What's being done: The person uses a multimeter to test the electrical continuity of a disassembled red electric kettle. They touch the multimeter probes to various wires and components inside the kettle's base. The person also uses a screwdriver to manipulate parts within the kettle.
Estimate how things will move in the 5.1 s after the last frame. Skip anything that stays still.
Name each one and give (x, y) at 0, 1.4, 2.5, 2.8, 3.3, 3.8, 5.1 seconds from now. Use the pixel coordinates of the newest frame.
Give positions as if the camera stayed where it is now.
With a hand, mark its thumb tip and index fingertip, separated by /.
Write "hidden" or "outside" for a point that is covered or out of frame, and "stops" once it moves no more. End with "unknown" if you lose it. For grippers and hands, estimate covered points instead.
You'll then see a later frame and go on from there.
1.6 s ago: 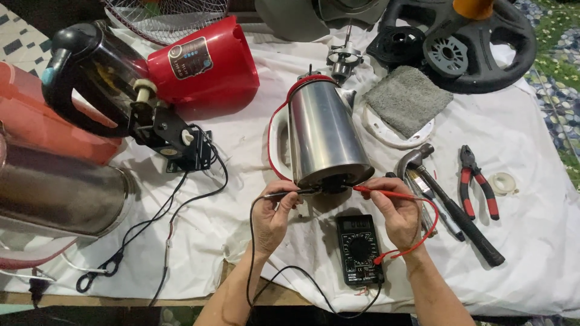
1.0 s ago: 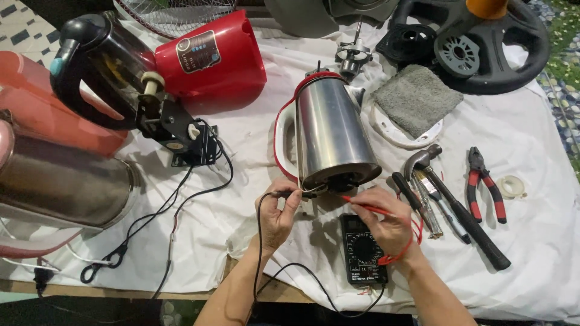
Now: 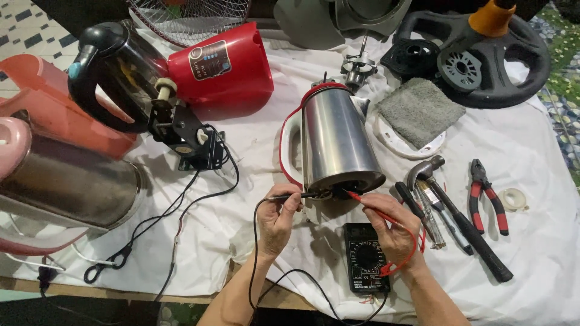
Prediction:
black multimeter probe: (292, 197) (304, 198) (303, 192) (310, 189) (318, 184) (314, 184) (316, 189)
red multimeter probe: (370, 206) (386, 203) (396, 188) (406, 187) (413, 189) (413, 189) (403, 192)
steel kettle with red and white handle: (336, 143) (336, 143) (336, 143) (348, 139) (358, 137) stops
left hand: (295, 191)/(300, 196) (313, 195)/(315, 193) (311, 192)/(313, 189) (318, 189)/(321, 186) (330, 185)/(331, 182) (326, 184)/(328, 182) (325, 189)/(328, 188)
right hand: (369, 207)/(361, 200) (386, 202)/(377, 199) (389, 188)/(388, 186) (405, 184)/(400, 184) (398, 189)/(397, 185) (414, 186)/(405, 182) (415, 194)/(409, 190)

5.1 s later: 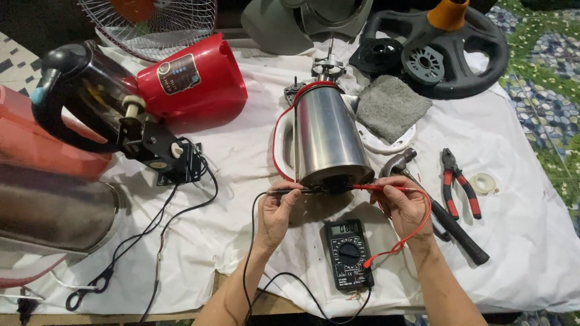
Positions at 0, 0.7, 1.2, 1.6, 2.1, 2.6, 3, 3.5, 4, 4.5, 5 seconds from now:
black multimeter probe: (291, 191) (292, 191) (292, 192) (298, 200) (299, 201) (300, 204) (292, 200) stops
left hand: (299, 190)/(303, 189) (300, 190)/(303, 188) (300, 191)/(300, 190) (310, 197)/(310, 195) (312, 197)/(313, 195) (315, 201)/(315, 200) (304, 197)/(304, 197) (303, 197)/(304, 199) (304, 198)/(305, 197) stops

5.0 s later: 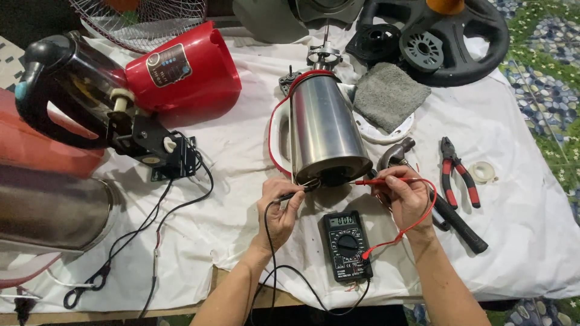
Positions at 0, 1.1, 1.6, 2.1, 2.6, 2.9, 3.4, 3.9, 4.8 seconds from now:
red multimeter probe: (379, 182) (379, 182) (374, 180) (373, 179) (374, 180) (377, 179) (377, 179) (376, 183) (361, 197)
left hand: (302, 191)/(303, 189) (297, 191)/(299, 192) (300, 193)/(302, 190) (300, 193)/(302, 191) (302, 194)/(302, 189) (310, 195)/(310, 188) stops
right hand: (389, 178)/(385, 177) (390, 177)/(386, 176) (384, 180)/(379, 177) (381, 180)/(378, 177) (383, 181)/(378, 177) (388, 179)/(381, 175) (388, 180)/(383, 177) (386, 185)/(382, 182) (365, 210)/(352, 206)

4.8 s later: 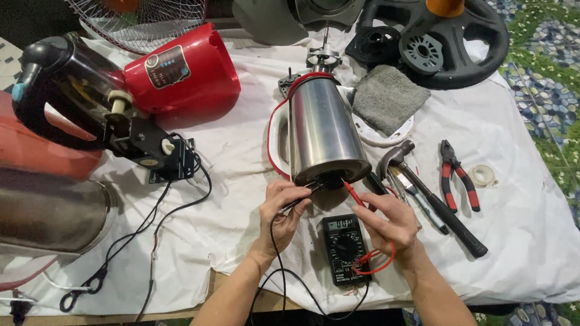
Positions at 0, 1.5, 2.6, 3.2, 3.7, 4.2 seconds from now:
black multimeter probe: (296, 201) (287, 195) (270, 191) (276, 190) stops
red multimeter probe: (360, 201) (375, 192) stops
left hand: (309, 197)/(310, 190) (296, 191)/(298, 188) (279, 184)/(283, 186) (287, 186)/(290, 188) stops
right hand: (363, 214)/(350, 209) (379, 191)/(374, 189) stops

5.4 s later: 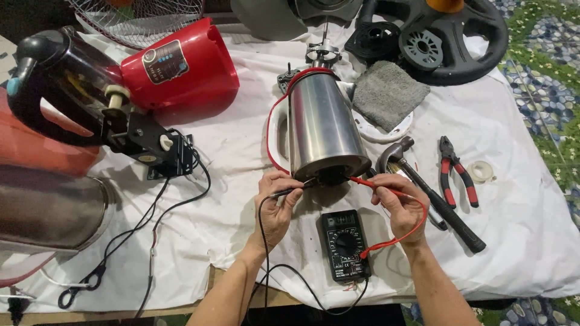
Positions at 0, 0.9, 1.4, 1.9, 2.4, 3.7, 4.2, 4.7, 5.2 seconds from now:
black multimeter probe: (288, 191) (289, 191) (291, 193) (289, 193) (287, 191) (276, 183) (285, 176) (294, 170) (287, 170)
red multimeter probe: (375, 186) (374, 186) (374, 187) (375, 186) (371, 186) (390, 167) (390, 161) (386, 157) (385, 162)
left hand: (299, 187)/(301, 185) (301, 187)/(303, 185) (304, 189)/(304, 188) (301, 189)/(303, 188) (298, 187)/(302, 184) (289, 179)/(293, 176) (301, 171)/(302, 167) (309, 166)/(309, 161) (305, 165)/(305, 162)
right hand: (381, 187)/(375, 184) (380, 187)/(372, 185) (383, 187)/(374, 184) (382, 187)/(375, 186) (376, 189)/(370, 186) (396, 166)/(394, 165) (398, 160)/(395, 158) (393, 160)/(392, 155) (388, 165)/(385, 158)

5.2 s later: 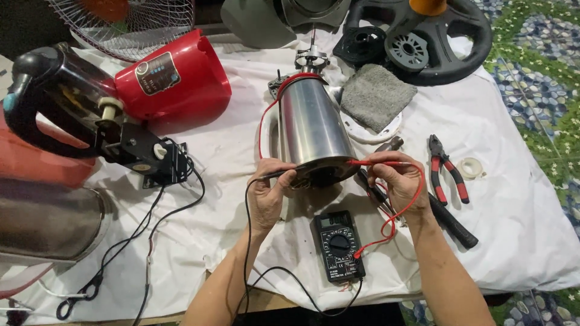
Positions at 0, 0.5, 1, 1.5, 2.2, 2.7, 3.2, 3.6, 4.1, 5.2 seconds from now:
red multimeter probe: (372, 163) (367, 166) (367, 167) (367, 169) (366, 171) stops
left hand: (293, 169)/(293, 165) (295, 171)/(294, 169) (298, 173)/(298, 171) (298, 173)/(298, 172) (298, 175)/(297, 174) (296, 174)/(295, 174) (293, 173)/(291, 175) (292, 171)/(292, 174) (292, 171)/(291, 176) (292, 174)/(289, 179)
right hand: (376, 165)/(373, 159) (371, 168)/(367, 162) (373, 167)/(369, 163) (370, 167)/(366, 163) (369, 168)/(367, 165) (371, 168)/(369, 165) (368, 169)/(367, 166) (372, 169)/(371, 168) (369, 170)/(369, 167) (367, 174)/(367, 170)

